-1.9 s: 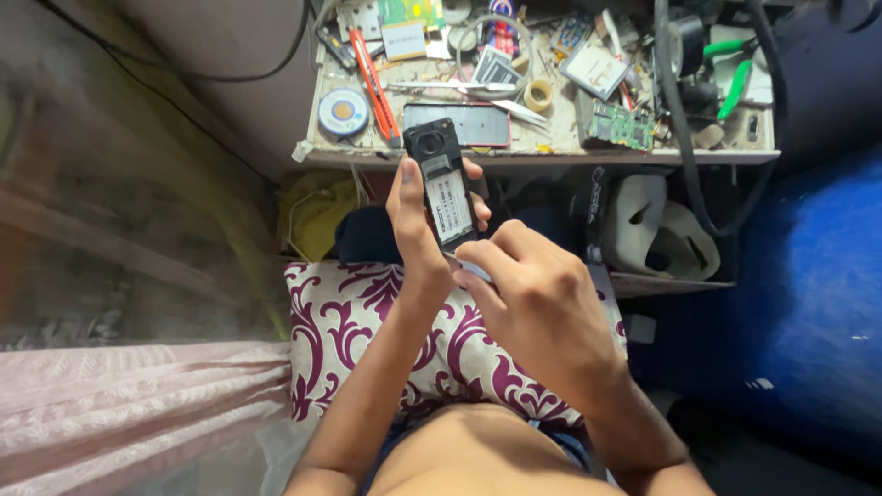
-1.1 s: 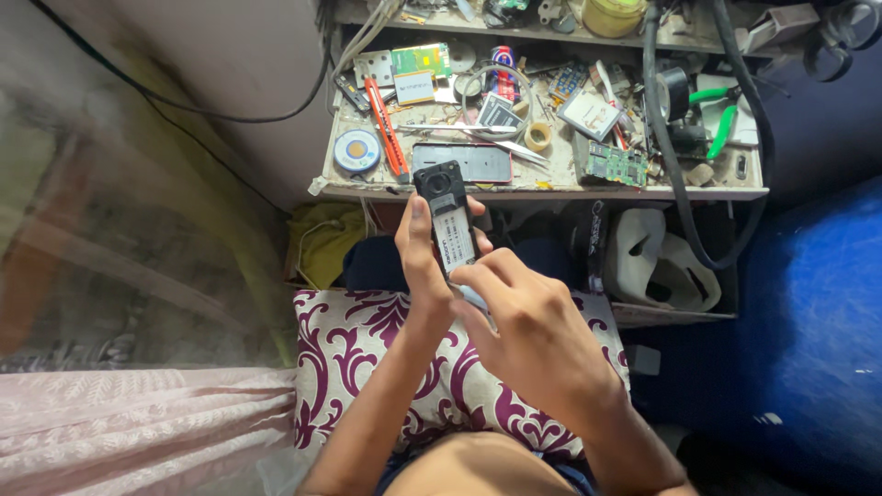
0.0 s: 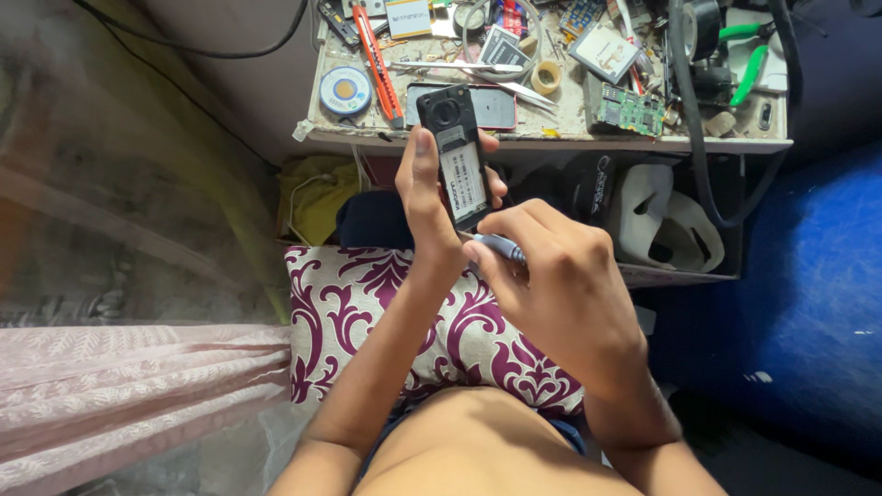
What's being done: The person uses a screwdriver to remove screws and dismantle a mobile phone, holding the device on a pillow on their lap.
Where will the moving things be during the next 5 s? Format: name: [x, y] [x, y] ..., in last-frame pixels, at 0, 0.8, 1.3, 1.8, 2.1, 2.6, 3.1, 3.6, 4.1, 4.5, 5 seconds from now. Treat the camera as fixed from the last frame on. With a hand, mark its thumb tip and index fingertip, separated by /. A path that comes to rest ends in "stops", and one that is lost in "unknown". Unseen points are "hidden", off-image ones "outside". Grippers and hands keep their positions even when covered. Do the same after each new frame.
right hand: [477, 253]/[487, 234] [461, 251]/[496, 223] [467, 255]/[485, 228] [467, 258]/[477, 242] [476, 266]/[471, 245] [481, 262]/[482, 234] [464, 261]/[478, 230] [473, 245]/[497, 217] [468, 257]/[488, 216] [470, 258]/[488, 218] [472, 255]/[487, 226]

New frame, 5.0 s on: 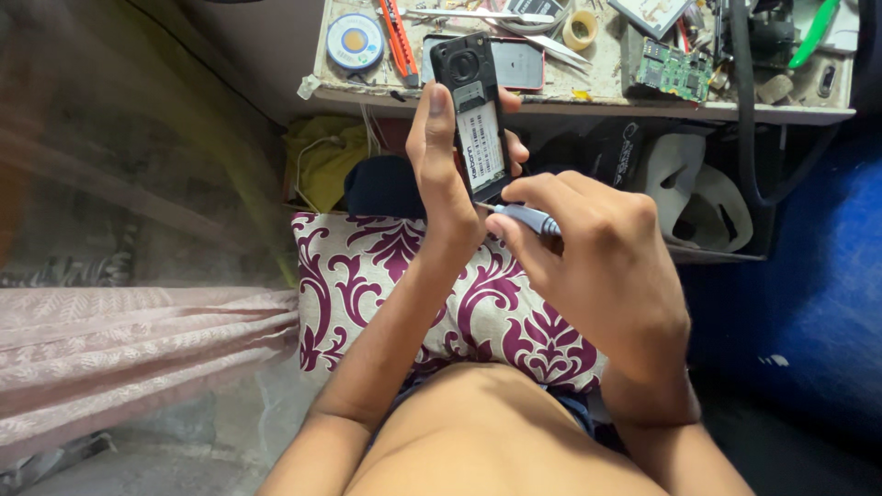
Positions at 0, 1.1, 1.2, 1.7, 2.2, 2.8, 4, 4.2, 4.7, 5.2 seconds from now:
black and red keypad phone: [474, 118] [462, 116] [462, 116] [434, 23] outside [448, 2] [457, 2] outside outside outside
silver precision screwdriver: [533, 219] [541, 215] [542, 214] [614, 103] [574, 84] [564, 64] [563, 66] [573, 57] [543, 73] [608, 69]
left hand: [427, 95]/[488, 97] [415, 95]/[471, 90] [415, 96]/[474, 88] outside outside outside outside outside outside outside
right hand: [492, 223]/[511, 192] [509, 213]/[522, 189] [509, 211]/[520, 187] [590, 74]/[595, 76] [553, 62]/[557, 60] [544, 62]/[553, 34] [547, 69]/[551, 40] [561, 56]/[573, 26] [527, 75]/[522, 45] [583, 69]/[608, 44]

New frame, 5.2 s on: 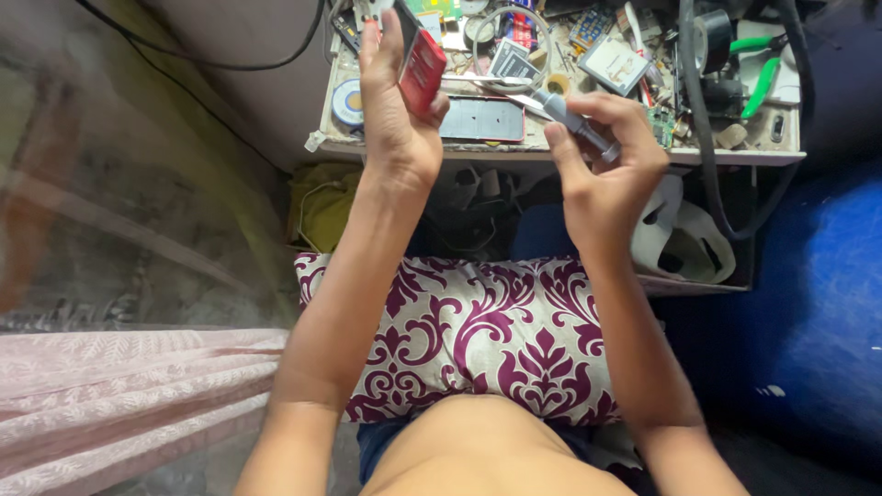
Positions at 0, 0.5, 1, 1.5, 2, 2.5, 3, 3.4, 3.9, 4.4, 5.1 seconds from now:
black and red keypad phone: [418, 55] [452, 62] [428, 98] [447, 108] [449, 117] [453, 121] [452, 125] [445, 122] [446, 125] [444, 133] [420, 132]
silver precision screwdriver: [575, 124] [584, 105] [554, 153] [544, 218] [547, 220] [550, 219] [548, 213] [544, 218] [541, 221] [534, 208] [560, 193]
left hand: [388, 29]/[377, 17] [479, 77]/[444, 5] [416, 67]/[457, 24] [448, 88]/[486, 32] [467, 109]/[481, 42] [477, 114]/[487, 54] [480, 124]/[497, 78] [473, 120]/[465, 49] [476, 122]/[472, 51] [473, 132]/[467, 63] [435, 118]/[443, 61]
right hand: [553, 125]/[573, 104] [605, 114]/[600, 96] [569, 157]/[557, 145] [553, 203]/[558, 201] [552, 204]/[560, 202] [556, 198]/[563, 211] [556, 188]/[565, 205] [530, 208]/[541, 206] [514, 221]/[530, 198] [496, 240]/[536, 134] [547, 198]/[560, 180]

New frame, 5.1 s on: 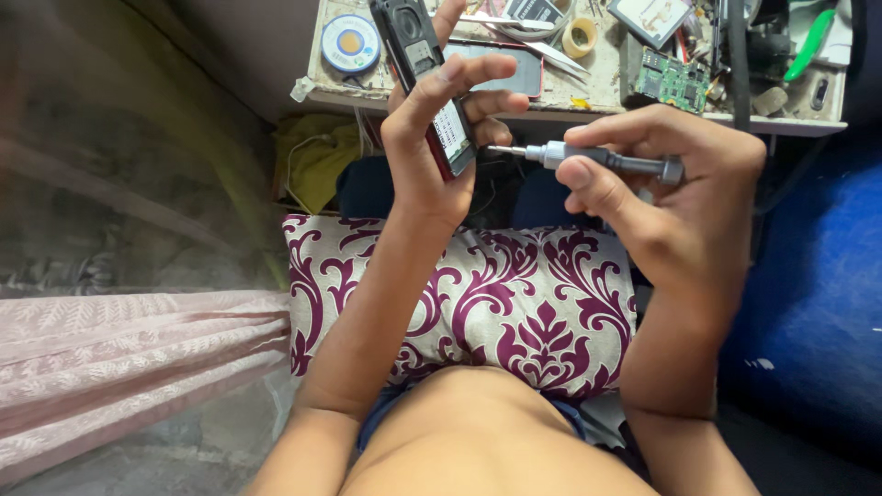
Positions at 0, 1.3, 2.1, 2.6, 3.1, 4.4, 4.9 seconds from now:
black and red keypad phone: [426, 83] outside outside outside [426, 19] [448, 59] [455, 61]
silver precision screwdriver: [586, 158] [554, 47] [513, 50] [541, 36] [577, 19] [572, 173] [579, 173]
left hand: [445, 65]/outside outside outside outside [419, 6]/outside [394, 50]/[468, 31] [401, 46]/[478, 33]
right hand: [571, 164]/[586, 143] [524, 68]/[510, 14] [524, 92]/[477, 21] [515, 30]/[506, 43] [513, 58]/outside [558, 165]/[572, 149] [560, 165]/[573, 149]

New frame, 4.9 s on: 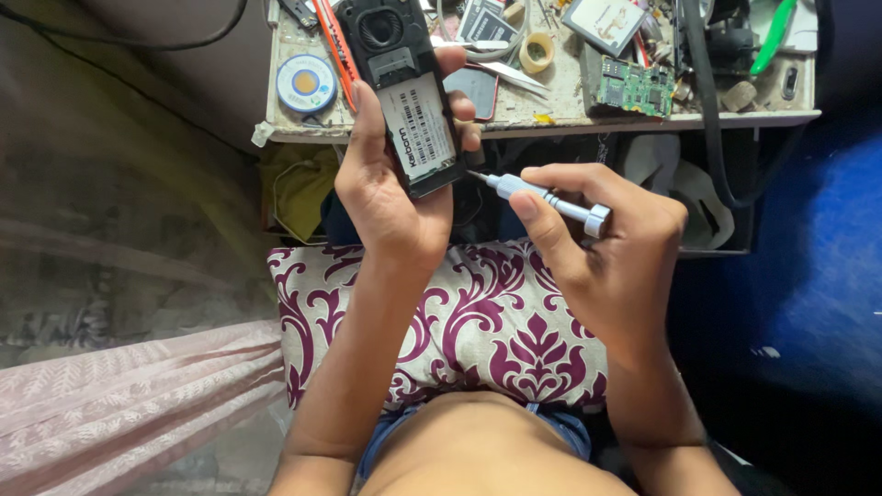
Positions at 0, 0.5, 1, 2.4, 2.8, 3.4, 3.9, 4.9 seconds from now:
black and red keypad phone: [405, 95] [415, 107] [428, 116] [373, 94] [375, 99] [374, 103] [377, 105] [380, 108]
silver precision screwdriver: [542, 197] [536, 196] [543, 186] [499, 157] [487, 156] [484, 161] [480, 172] [488, 183]
left hand: [348, 88]/[426, 65] [387, 109]/[446, 89] [393, 116]/[456, 92] [331, 92]/[381, 57] [333, 98]/[381, 60] [334, 102]/[383, 64] [336, 105]/[387, 68] [341, 107]/[386, 70]
right hand: [521, 191]/[534, 173] [497, 173]/[508, 170] [495, 166]/[512, 170] [452, 147]/[476, 140] [451, 179]/[463, 127] [460, 189]/[464, 155] [460, 197]/[451, 166] [456, 185]/[449, 170]

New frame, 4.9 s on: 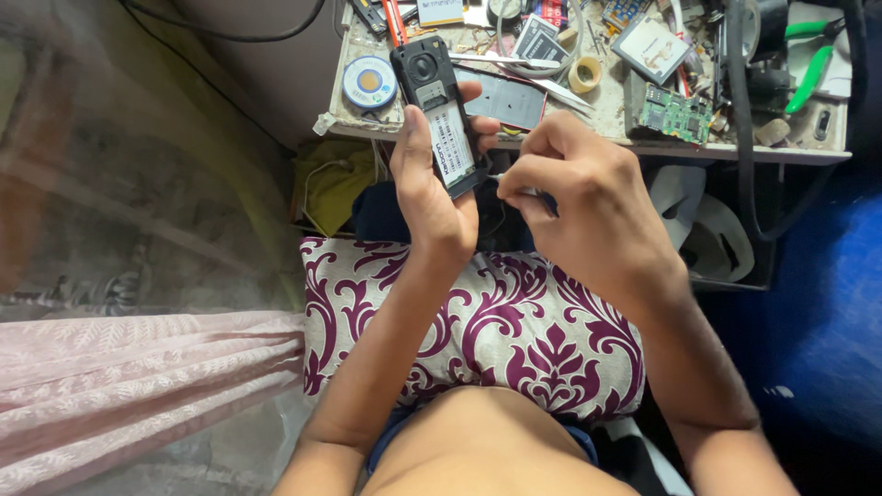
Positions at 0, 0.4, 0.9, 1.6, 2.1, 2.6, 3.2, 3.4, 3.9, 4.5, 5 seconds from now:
black and red keypad phone: [438, 117] [436, 120] [438, 118] [432, 109] [443, 109] [466, 109] [465, 106] [462, 112] stops
silver precision screwdriver: [539, 196] [533, 183] [535, 183] [521, 177] [522, 173] [556, 175] [561, 179] [565, 177] [556, 178] [563, 181] [564, 181]
left hand: [403, 112]/[448, 83] [401, 114]/[448, 87] [401, 113]/[450, 85] [398, 103]/[453, 78] [409, 95]/[464, 73] [431, 92]/[490, 71] [430, 97]/[479, 75] [428, 105]/[476, 80] stops
right hand: [506, 195]/[503, 180] [496, 181]/[515, 168] [495, 183]/[512, 164] [503, 187]/[489, 159] [501, 185]/[492, 139] [528, 188]/[535, 141] [528, 193]/[545, 160] [528, 177]/[545, 156] [526, 193]/[525, 138] [548, 201]/[524, 127] [530, 202]/[529, 128]

